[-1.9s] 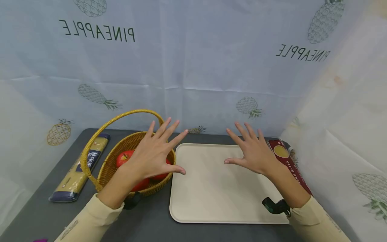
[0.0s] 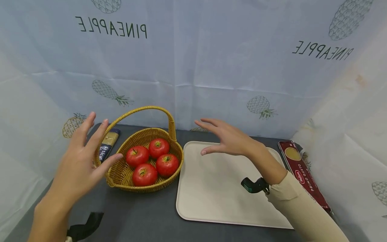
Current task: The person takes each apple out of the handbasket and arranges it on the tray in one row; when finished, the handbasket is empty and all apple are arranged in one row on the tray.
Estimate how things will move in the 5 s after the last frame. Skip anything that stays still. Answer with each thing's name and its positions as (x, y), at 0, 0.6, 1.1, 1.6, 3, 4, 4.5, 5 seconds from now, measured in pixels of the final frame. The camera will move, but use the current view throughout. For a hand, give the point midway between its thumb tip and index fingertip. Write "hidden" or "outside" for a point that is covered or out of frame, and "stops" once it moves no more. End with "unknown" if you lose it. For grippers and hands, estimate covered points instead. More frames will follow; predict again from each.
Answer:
left hand: (110, 139) (99, 156) (97, 159) stops
right hand: (198, 138) (184, 135) (167, 147) (157, 154) (157, 165) stops

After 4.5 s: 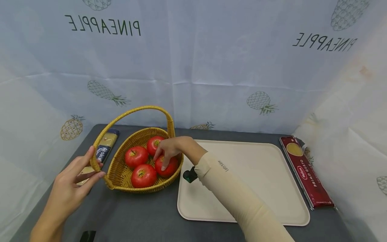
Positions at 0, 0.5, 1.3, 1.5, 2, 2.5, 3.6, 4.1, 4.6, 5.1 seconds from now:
red apple: (166, 165) (166, 166) (163, 156) (164, 153) (170, 149) (185, 145) (200, 150) (198, 151) (198, 150) (197, 148)
right hand: (156, 167) (155, 168) (153, 158) (153, 155) (159, 150) (178, 147) (194, 150) (193, 151) (192, 148) (192, 146)

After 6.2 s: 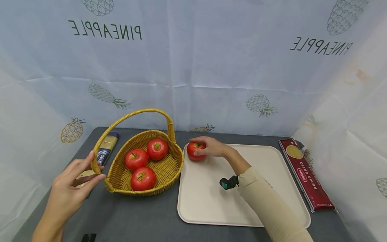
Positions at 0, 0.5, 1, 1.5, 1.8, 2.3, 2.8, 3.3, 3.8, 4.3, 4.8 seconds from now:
right hand: (191, 147) (193, 142) (183, 139) (169, 144) (160, 151) (148, 164) (142, 170) (136, 171) (135, 176) (139, 177) (139, 179)

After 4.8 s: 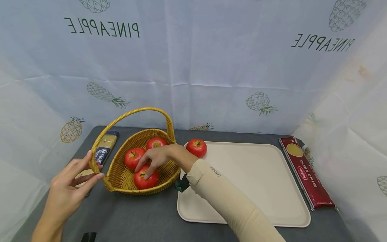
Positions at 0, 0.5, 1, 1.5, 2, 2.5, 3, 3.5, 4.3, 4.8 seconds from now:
red apple: (146, 177) (152, 177) (157, 175) (158, 175) (158, 174) (161, 170) (163, 164) (166, 159) (187, 152) (218, 151)
right hand: (138, 178) (144, 175) (146, 176) (147, 179) (148, 180) (149, 174) (152, 167) (155, 163) (178, 155) (211, 152)

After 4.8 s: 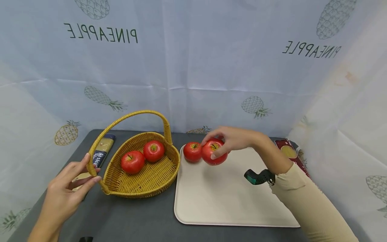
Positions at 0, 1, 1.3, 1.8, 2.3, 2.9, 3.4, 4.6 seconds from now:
red apple: (214, 152) (228, 156) (226, 156) (221, 155) (219, 154) (215, 152) stops
right hand: (207, 154) (224, 156) (221, 154) (216, 153) (215, 152) (212, 151) (213, 151) (217, 146)

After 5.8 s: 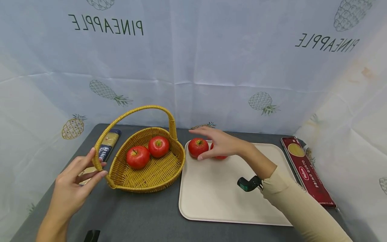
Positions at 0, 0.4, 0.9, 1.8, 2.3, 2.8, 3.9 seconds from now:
red apple: (159, 147) (159, 147) (159, 147) (159, 147) (158, 146) (158, 147) (163, 155)
right hand: (193, 146) (179, 150) (166, 150) (150, 144) (147, 145) (147, 149) (151, 156)

